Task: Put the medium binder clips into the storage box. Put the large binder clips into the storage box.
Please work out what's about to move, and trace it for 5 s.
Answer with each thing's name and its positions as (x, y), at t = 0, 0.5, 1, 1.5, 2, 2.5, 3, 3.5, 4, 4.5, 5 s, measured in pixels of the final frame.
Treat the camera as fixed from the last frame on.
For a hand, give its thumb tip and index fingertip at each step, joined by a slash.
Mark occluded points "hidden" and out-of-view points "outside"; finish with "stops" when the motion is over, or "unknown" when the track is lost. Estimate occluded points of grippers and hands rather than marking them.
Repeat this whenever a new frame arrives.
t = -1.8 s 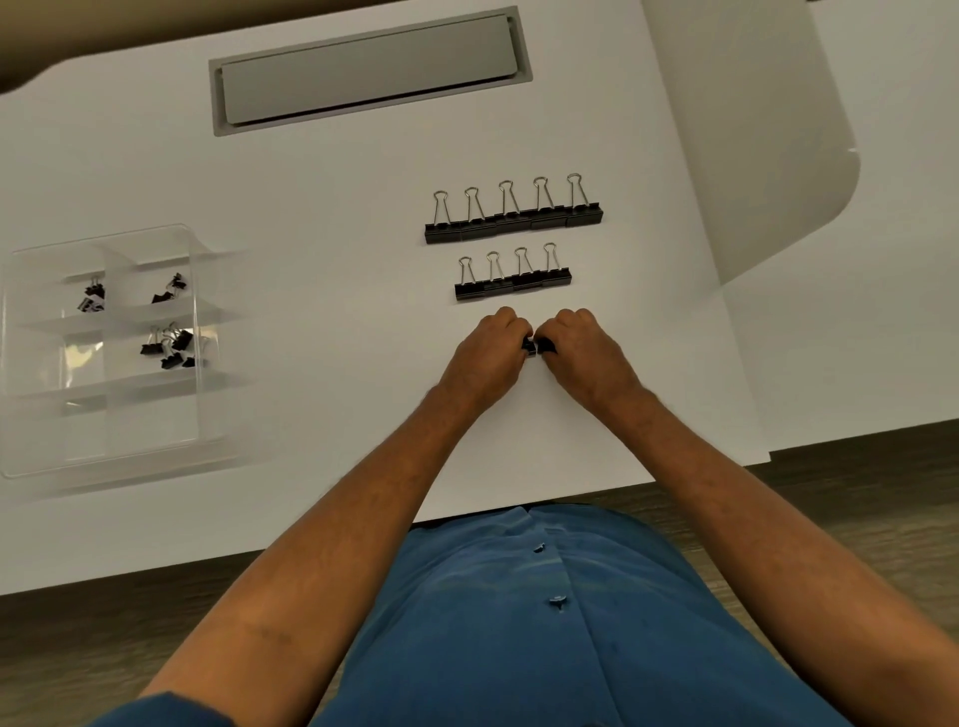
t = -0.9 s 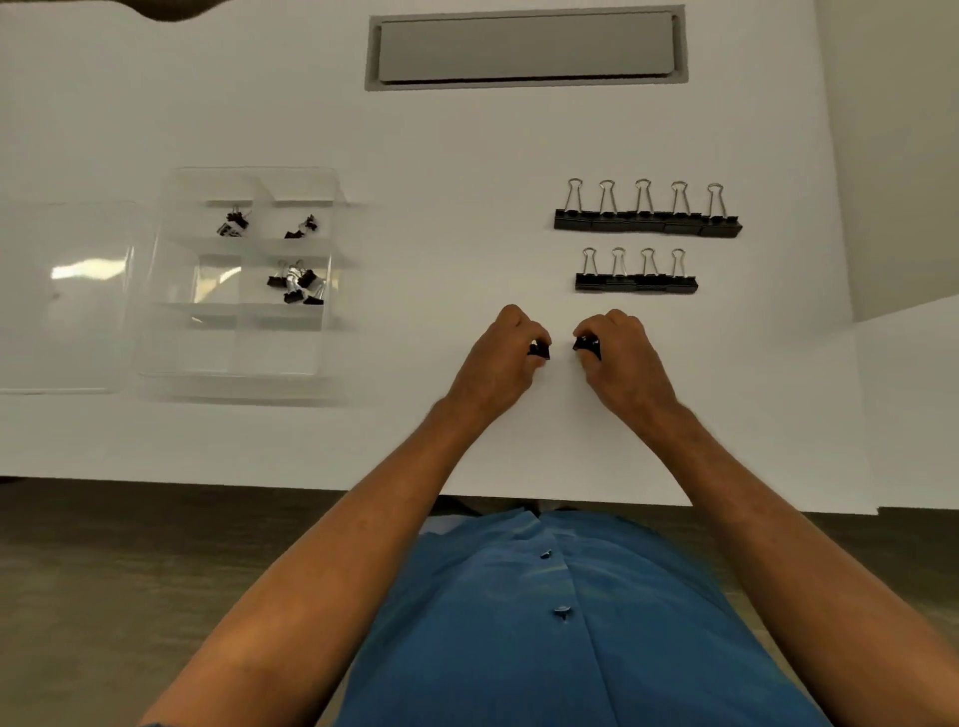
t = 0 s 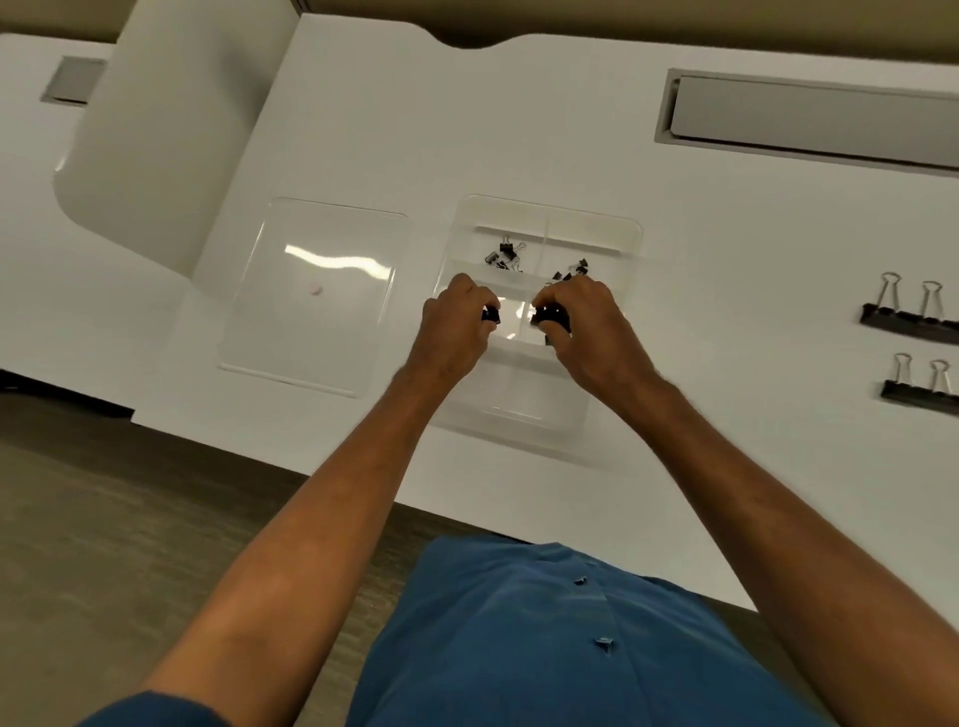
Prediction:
bunch of smaller black binder clips: (550, 315) (505, 304) (486, 319) (494, 318) (503, 317) stops
bunch of medium black binder clips: (916, 394) (916, 394) (916, 394) (916, 394) (916, 394) (921, 393) (912, 398) (944, 402) (927, 403) (726, 379) (577, 382)
bunch of medium black binder clips: (953, 403) (953, 403) (953, 403) (953, 403) (953, 403) outside (956, 405) (953, 408) outside (782, 378) (625, 373)
left hand: (489, 322)/(493, 308) (482, 310)/(481, 286) (476, 322)/(457, 292) (559, 324)/(550, 293) (815, 391)/(816, 356) (931, 415)/(937, 385) (905, 394)/(909, 388) (946, 402)/(945, 393) (910, 404)/(913, 400) (723, 395)/(724, 373) (574, 394)/(571, 373)
right hand: (543, 320)/(535, 309) (504, 310)/(494, 300) (487, 325)/(476, 308) (641, 315)/(624, 307) (936, 417)/(925, 401) outside outside outside outside (783, 388)/(780, 373) (621, 386)/(612, 366)

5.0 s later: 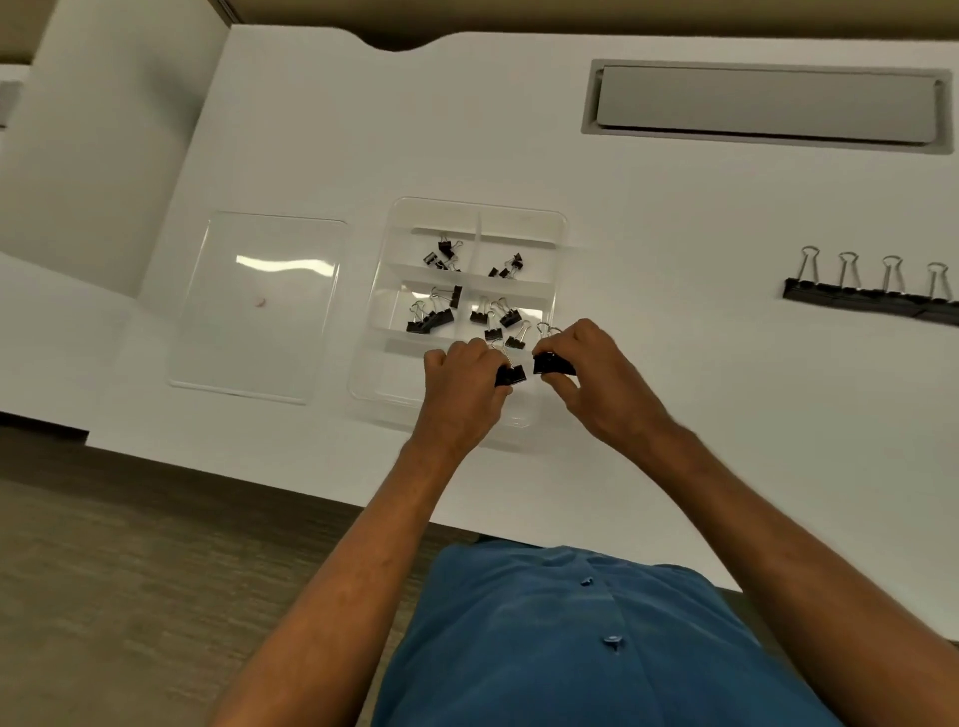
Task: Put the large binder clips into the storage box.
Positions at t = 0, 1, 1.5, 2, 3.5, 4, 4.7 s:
bunch of medium black binder clips: (509, 375) (488, 386) (486, 393) stops
bunch of medium black binder clips: (553, 363) (505, 393) (517, 386) stops
bunch of large black binder clips: (836, 297) (836, 297) (836, 297) (836, 297) (830, 295) (864, 289) (852, 302)
bunch of large black binder clips: (932, 310) (932, 310) (932, 310) (932, 310) (927, 310) (920, 313) (879, 303)
left hand: (508, 387)/(504, 367) (483, 389)/(484, 376) (500, 376)/(506, 361) (694, 366)/(701, 350) (800, 288)/(819, 286) (853, 285)/(873, 264) (853, 304)/(856, 290)
right hand: (547, 376)/(537, 357) (522, 403)/(499, 380) (574, 395)/(563, 377) (779, 406)/(772, 387) outside outside/(947, 306) (924, 311)/(906, 285)

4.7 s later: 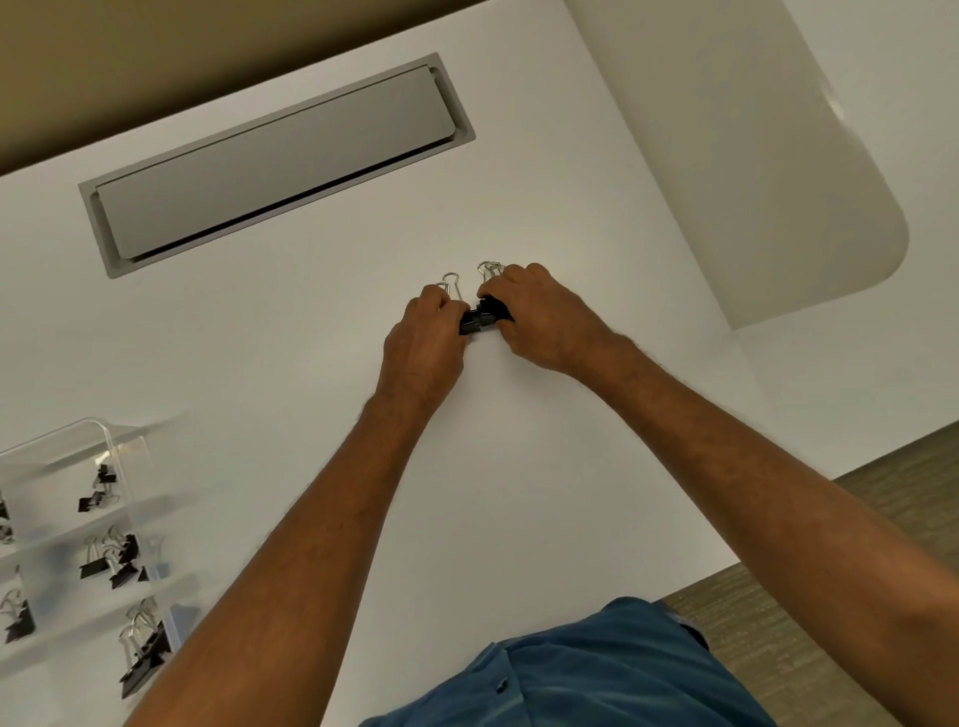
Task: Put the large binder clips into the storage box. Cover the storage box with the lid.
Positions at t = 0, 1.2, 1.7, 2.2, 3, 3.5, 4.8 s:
bunch of large black binder clips: (469, 321) (370, 433) (92, 628) (47, 680) (40, 710) (30, 718) (53, 700)
bunch of large black binder clips: (493, 307) (424, 419) (146, 592) outside (17, 726) (26, 717) hidden
left hand: (458, 334)/(456, 317) (364, 469)/(364, 443) (64, 695)/(31, 662) outside outside outside outside
right hand: (510, 316)/(487, 297) (429, 441)/(411, 422) (130, 639)/(81, 616) (2, 718)/outside outside (11, 726)/outside outside

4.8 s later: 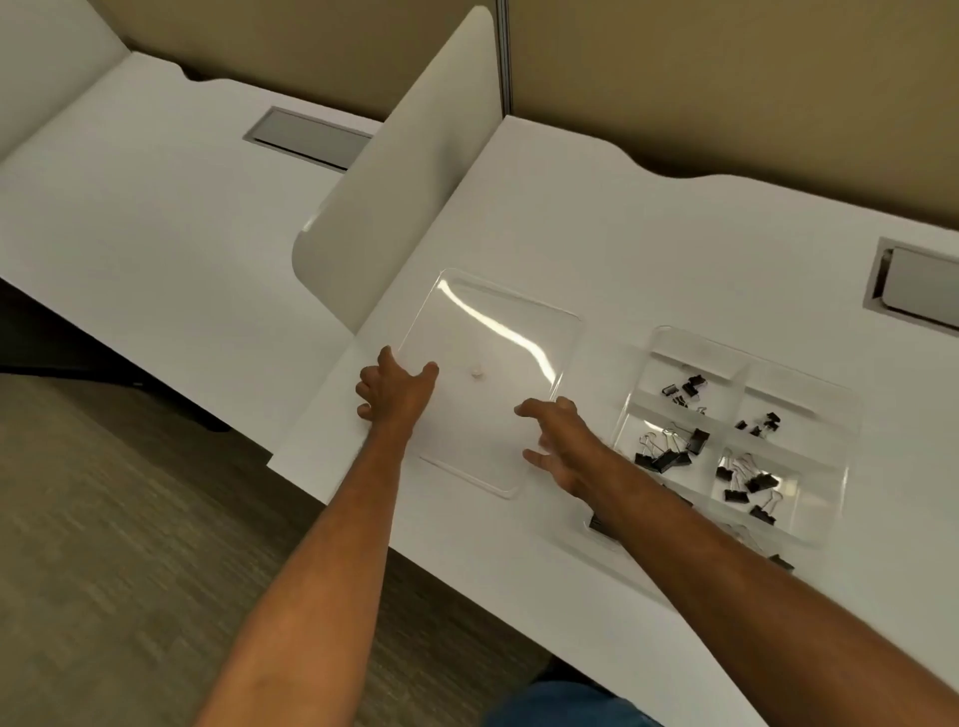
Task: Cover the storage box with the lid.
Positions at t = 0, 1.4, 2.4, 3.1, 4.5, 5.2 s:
clear plastic lid: (477, 376) (745, 448) (719, 461) stops
left hand: (434, 367)/(386, 353) (653, 430)/(641, 377) (630, 416)/(624, 382) (635, 417)/(625, 387) (747, 378)/(733, 338) (757, 388)/(740, 333)
right hand: (513, 410)/(548, 398) (883, 525)/(908, 482) (791, 513)/(839, 485) (664, 518)/(736, 460) (721, 475)/(769, 437) (781, 376)/(816, 366)

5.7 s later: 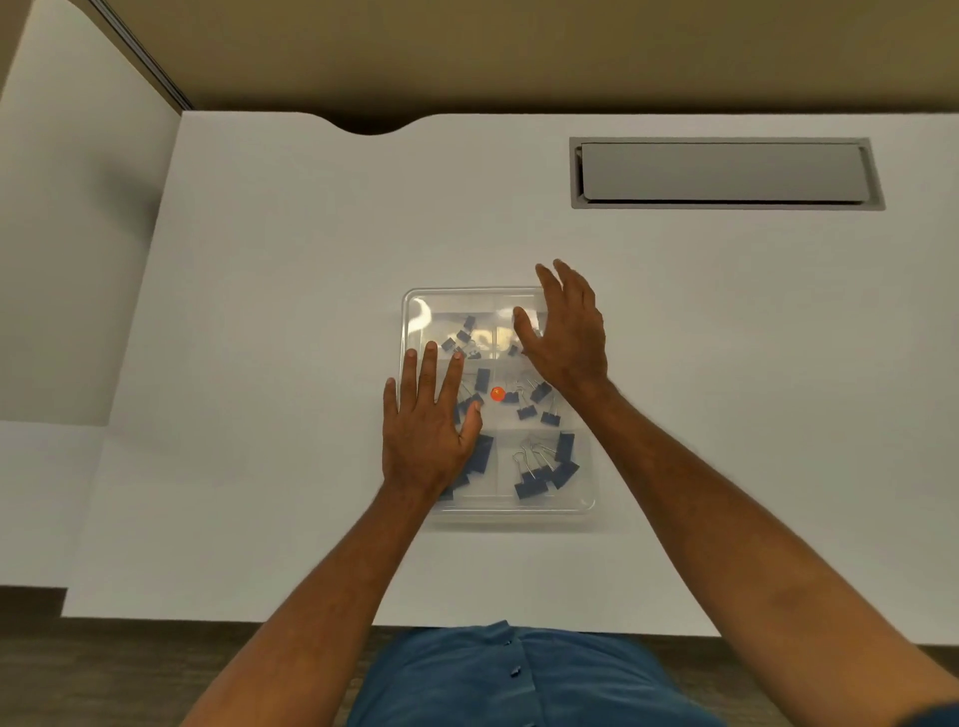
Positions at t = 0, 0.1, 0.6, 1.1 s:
right hand: (517, 315)/(545, 279) (520, 349)/(549, 303) (520, 442)/(549, 386) (522, 440)/(548, 387)

